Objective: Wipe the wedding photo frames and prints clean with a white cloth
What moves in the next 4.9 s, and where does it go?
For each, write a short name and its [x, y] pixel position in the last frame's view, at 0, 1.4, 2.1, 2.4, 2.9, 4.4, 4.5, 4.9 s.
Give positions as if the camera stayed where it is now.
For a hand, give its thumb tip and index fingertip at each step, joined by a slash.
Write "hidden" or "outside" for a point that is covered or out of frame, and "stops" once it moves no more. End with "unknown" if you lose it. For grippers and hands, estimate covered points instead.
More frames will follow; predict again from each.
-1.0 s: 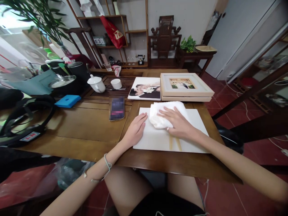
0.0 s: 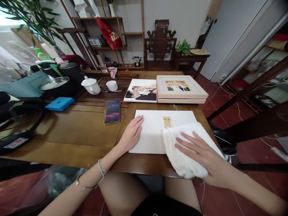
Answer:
white cloth: [190, 150] [179, 126] [181, 127] [187, 145] [186, 123] [188, 117] [189, 116] [193, 158]
right hand: [197, 164]/[175, 145] [180, 139]/[170, 124] [184, 141]/[171, 124] [200, 159]/[177, 139] [189, 137]/[177, 120] [186, 123]/[179, 111] [186, 119]/[181, 108] [212, 172]/[181, 149]

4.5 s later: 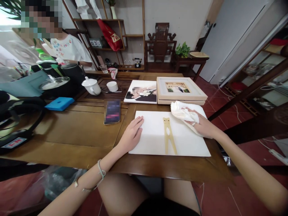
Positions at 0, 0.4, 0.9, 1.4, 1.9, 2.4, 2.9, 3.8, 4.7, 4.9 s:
white cloth: [189, 117] [193, 159] [181, 116] [184, 153] [172, 132] [169, 119] [159, 159] [164, 122] [161, 150] [161, 134]
right hand: [186, 121]/[181, 110] [211, 173]/[181, 150] [177, 118]/[173, 109] [190, 169]/[170, 145] [174, 149]/[163, 129] [167, 125]/[161, 113] [155, 184]/[147, 155] [155, 116]/[156, 120] [155, 171]/[147, 146] [159, 150]/[150, 133]

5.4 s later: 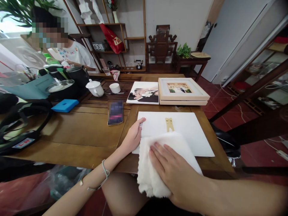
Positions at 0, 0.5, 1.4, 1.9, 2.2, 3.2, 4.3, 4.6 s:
white cloth: [166, 163] [167, 118] [186, 129] [187, 120] [194, 129] [193, 163] [184, 137] [179, 124]
right hand: [162, 186]/[149, 151] [164, 131]/[157, 114] [186, 142]/[173, 123] [187, 132]/[179, 113] [200, 144]/[184, 124] [211, 183]/[178, 154] [194, 152]/[175, 134] [176, 130]/[171, 113]

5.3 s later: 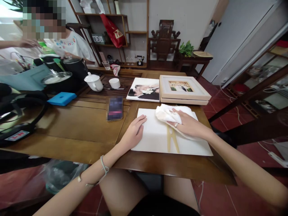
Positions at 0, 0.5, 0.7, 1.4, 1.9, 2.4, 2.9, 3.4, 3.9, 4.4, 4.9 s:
white cloth: [176, 119] [175, 117] [187, 118] [165, 142] [162, 132] [166, 120] [155, 114] [157, 114] [180, 114] [172, 132] [170, 151]
right hand: [168, 122]/[165, 112] [167, 118]/[168, 108] [178, 119]/[180, 109] [156, 159]/[151, 134] [154, 147]/[151, 126] [160, 124]/[156, 114] [149, 117]/[147, 108] [151, 113]/[150, 110] [174, 118]/[171, 111] [173, 148]/[160, 129] [169, 172]/[154, 144]

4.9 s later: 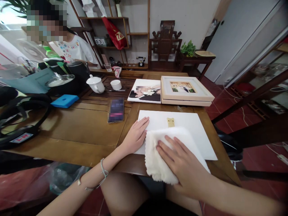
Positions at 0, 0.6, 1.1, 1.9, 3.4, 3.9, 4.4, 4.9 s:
white cloth: [172, 154] [187, 139] [191, 116] [187, 118] [184, 121] [202, 156] [191, 120] [189, 130]
right hand: [171, 176]/[155, 147] [187, 155]/[173, 132] [185, 122]/[181, 109] [184, 125]/[177, 112] [177, 128]/[175, 113] [213, 177]/[187, 150] [188, 130]/[180, 114] [187, 143]/[178, 125]

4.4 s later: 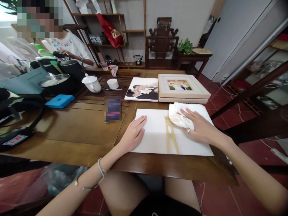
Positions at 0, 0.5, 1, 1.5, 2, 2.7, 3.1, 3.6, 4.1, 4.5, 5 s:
white cloth: [188, 117] [186, 128] [184, 138] [175, 121] [171, 126] [161, 153] [163, 154] [153, 115] [178, 115] [198, 149] [185, 116]
right hand: [185, 128]/[177, 112] [184, 141]/[175, 123] [176, 152]/[170, 129] [165, 129]/[163, 114] [168, 137]/[162, 121] [151, 176]/[146, 143] [151, 173]/[148, 142] [144, 112]/[147, 111] [172, 113]/[174, 107] [193, 156]/[185, 141] [180, 125]/[175, 111]

